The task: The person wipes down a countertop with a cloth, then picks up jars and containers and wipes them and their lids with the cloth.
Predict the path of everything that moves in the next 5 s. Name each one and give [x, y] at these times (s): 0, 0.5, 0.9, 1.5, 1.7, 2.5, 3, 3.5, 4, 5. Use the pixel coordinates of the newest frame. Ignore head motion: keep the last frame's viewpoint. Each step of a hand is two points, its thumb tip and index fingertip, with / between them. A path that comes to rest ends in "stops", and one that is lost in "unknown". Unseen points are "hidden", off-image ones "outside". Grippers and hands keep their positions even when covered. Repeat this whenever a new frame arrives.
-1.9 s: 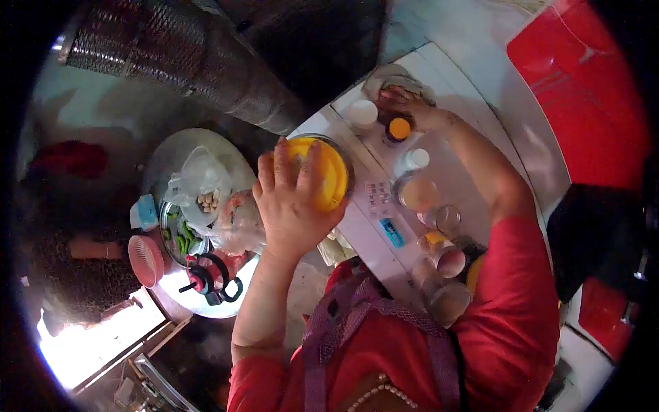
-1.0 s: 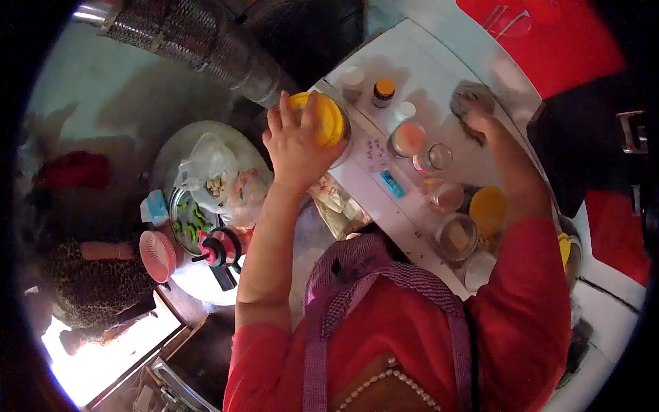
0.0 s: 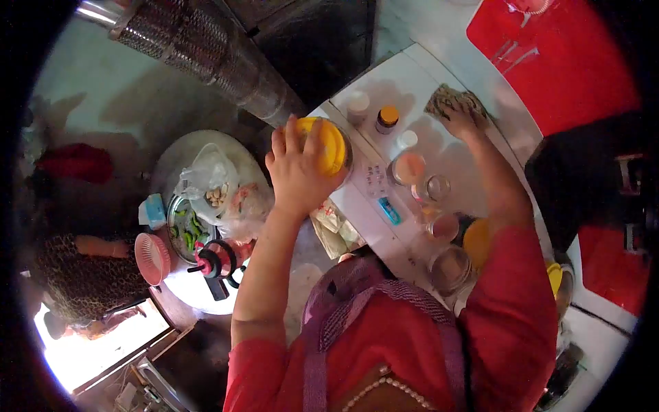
beige patterned cloth: [453, 104] [417, 54] [476, 128] [435, 70] [416, 50] [497, 153] [459, 114] [453, 111] [521, 199] [392, 81]
clear jar with yellow lid and dark contents: [323, 149] [319, 132] [316, 149] [308, 125] [305, 107] [308, 147] [316, 146] [334, 147] [334, 157] [323, 149]
right hand: [440, 118]/[442, 103] [408, 69]/[413, 56] [477, 135]/[476, 119] [435, 78]/[435, 63] [415, 57]/[412, 44] [487, 164]/[496, 145] [444, 112]/[452, 106] [448, 133]/[448, 115] [512, 207]/[524, 192] [385, 110]/[377, 93]

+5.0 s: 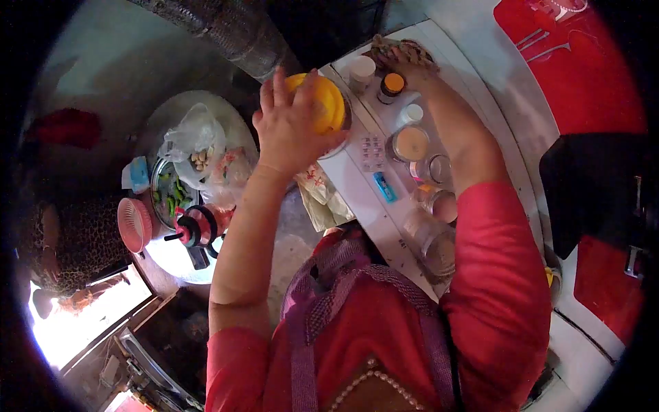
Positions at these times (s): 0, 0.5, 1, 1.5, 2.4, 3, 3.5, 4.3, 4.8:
beige patterned cloth: [402, 51] [459, 131] [460, 143] [461, 141] [463, 133] [504, 194] [542, 320] [533, 291] [550, 263]
clear jar with yellow lid and dark contents: [320, 108] [316, 115] outside [458, 37] [454, 57] [452, 48] stops
large yellow-lidded jar with orange label: [549, 278] [549, 278] [549, 278] [549, 278] [549, 278] [549, 278] [549, 278] [525, 301] [528, 286]
left hand: [337, 132]/[314, 71] [327, 125]/[300, 69] outside [483, 32]/outside [458, 51]/[447, 20] [467, 192]/[491, 189] [490, 285]/[511, 281] [515, 309]/[543, 265] [523, 301]/[543, 264]
right hand: [391, 81]/[383, 62] [452, 158]/[450, 131] [454, 166]/[458, 138] [452, 165]/[456, 140] [461, 150]/[460, 129] [505, 212]/[500, 195] [546, 337]/[567, 309] [534, 291]/[552, 280] [558, 264]/[565, 256]

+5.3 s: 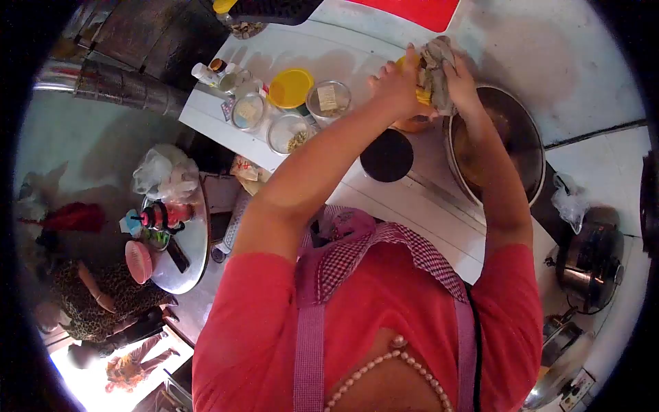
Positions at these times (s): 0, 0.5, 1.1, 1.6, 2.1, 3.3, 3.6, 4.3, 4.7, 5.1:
beige patterned cloth: [438, 72] [441, 86] [441, 82] [444, 82] [497, 104] [323, 124] [327, 152] [289, 121] [234, 198] [233, 178]
large yellow-lidded jar with orange label: [415, 98] [413, 96] [397, 68] [382, 76] [380, 139] [278, 189] [319, 184] [252, 102] [168, 144] [159, 175]
left hand: [430, 115]/[406, 46] [420, 113]/[425, 54] [401, 56]/[347, 19] [399, 109]/[361, 27] [363, 206]/[398, 240] [301, 217]/[331, 244] [344, 218]/[367, 245] [207, 167]/[206, 131] [155, 206]/[175, 172] [151, 229]/[166, 194]
right hand: [444, 63]/[446, 53] [446, 75]/[441, 68] [439, 90]/[449, 69] [433, 102]/[445, 75] [485, 95]/[468, 65] [337, 131]/[225, 80] [331, 163]/[281, 113] [277, 177]/[260, 143] [227, 188]/[256, 135] [219, 123]/[191, 126]

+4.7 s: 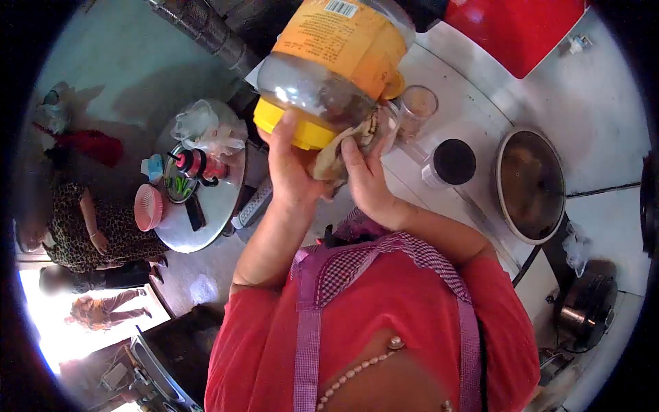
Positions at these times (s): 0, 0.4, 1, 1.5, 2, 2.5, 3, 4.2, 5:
beige patterned cloth: [350, 144] [347, 129] [324, 143] [331, 130] [296, 131] [318, 85] [251, 115] [278, 175] [250, 179]
large yellow-lidded jar with orange label: [332, 64] [291, 90] [273, 102] [274, 102] [249, 96] [280, 147] [264, 201] [220, 221] [253, 228]
left hand: [284, 113]/[304, 97] [246, 143]/[271, 118] [232, 153]/[268, 124] [232, 153]/[262, 123] [231, 153]/[236, 132] [262, 214]/[249, 185] [246, 276]/[211, 230] [225, 280]/[178, 256] [285, 253]/[235, 226]
right hand: [359, 129]/[385, 100] [363, 76]/[321, 70] [333, 103]/[313, 91] [322, 89]/[288, 85] [296, 104]/[304, 77] [320, 78]/[306, 62] [281, 158]/[260, 127] [264, 162]/[255, 153] [242, 177]/[233, 167]

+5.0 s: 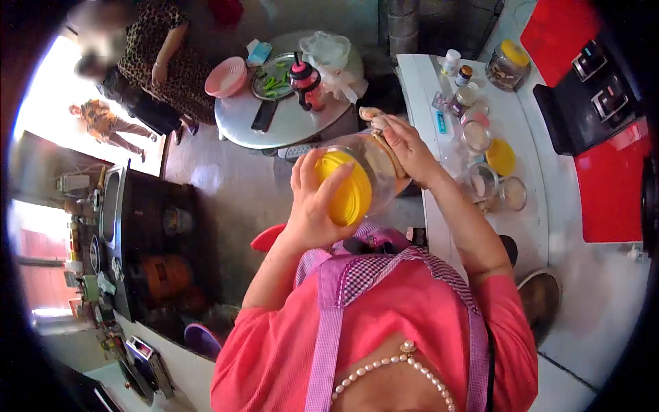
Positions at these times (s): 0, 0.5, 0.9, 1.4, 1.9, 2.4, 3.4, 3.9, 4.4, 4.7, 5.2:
beige patterned cloth: [383, 139] [348, 129] [410, 145] [413, 128] [411, 126] [384, 110] [413, 125] [406, 113] [335, 158] [393, 110] [402, 150]
large yellow-lidded jar with orange label: [355, 177] [337, 178] [359, 165] [346, 149] [348, 146] [338, 152] [364, 152] [360, 148] [360, 134] [353, 141] [355, 132]
left hand: [355, 216]/[348, 164] [352, 206]/[331, 164] [360, 220]/[353, 197] [336, 192]/[282, 145] [288, 171]/[300, 149] [329, 188]/[285, 146] [314, 160]/[347, 156] [338, 173]/[317, 154] [308, 167]/[336, 154] [311, 162]/[346, 154] [307, 164]/[348, 151]
right hand: [383, 133]/[375, 118] [360, 159]/[352, 127] [404, 116]/[397, 107] [399, 130]/[413, 99] [396, 140]/[416, 103] [375, 125]/[385, 92] [405, 127]/[422, 104] [396, 116]/[412, 94] [347, 197]/[333, 173] [390, 119]/[397, 92] [409, 129]/[376, 123]

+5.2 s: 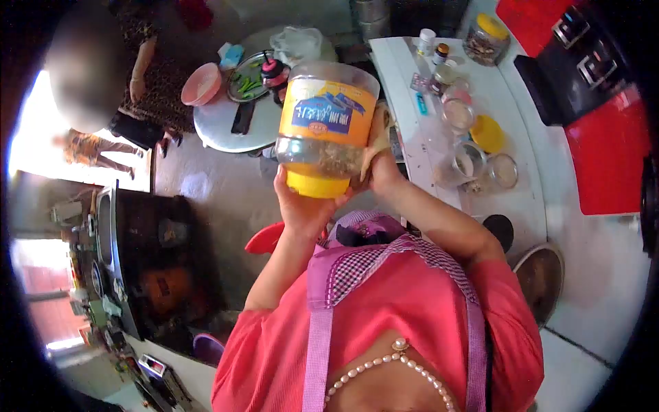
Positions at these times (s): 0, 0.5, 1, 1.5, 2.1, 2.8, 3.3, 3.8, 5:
beige patterned cloth: [378, 139] [386, 118] [335, 139] [294, 169] [307, 152] [360, 209] [326, 156] [308, 169] [342, 187]
large yellow-lidded jar with orange label: [325, 127] [327, 142] [317, 147] [343, 140] [330, 173] [299, 192] [311, 204] [316, 214] [319, 199]
left hand: [279, 166]/[320, 146] [272, 168]/[305, 152] [309, 176]/[279, 161] [340, 207]/[305, 160] [338, 210]/[323, 186] [271, 197]/[257, 130] [238, 136]/[280, 117] [257, 139]/[288, 130] [304, 152]/[321, 148]
right hand: [383, 116]/[348, 114] [389, 103]/[373, 96] [341, 180]/[327, 148] [314, 206]/[290, 174] [305, 174]/[298, 144] [326, 176]/[316, 174] [334, 173]/[322, 148] [309, 178]/[293, 161] [358, 207]/[340, 177]

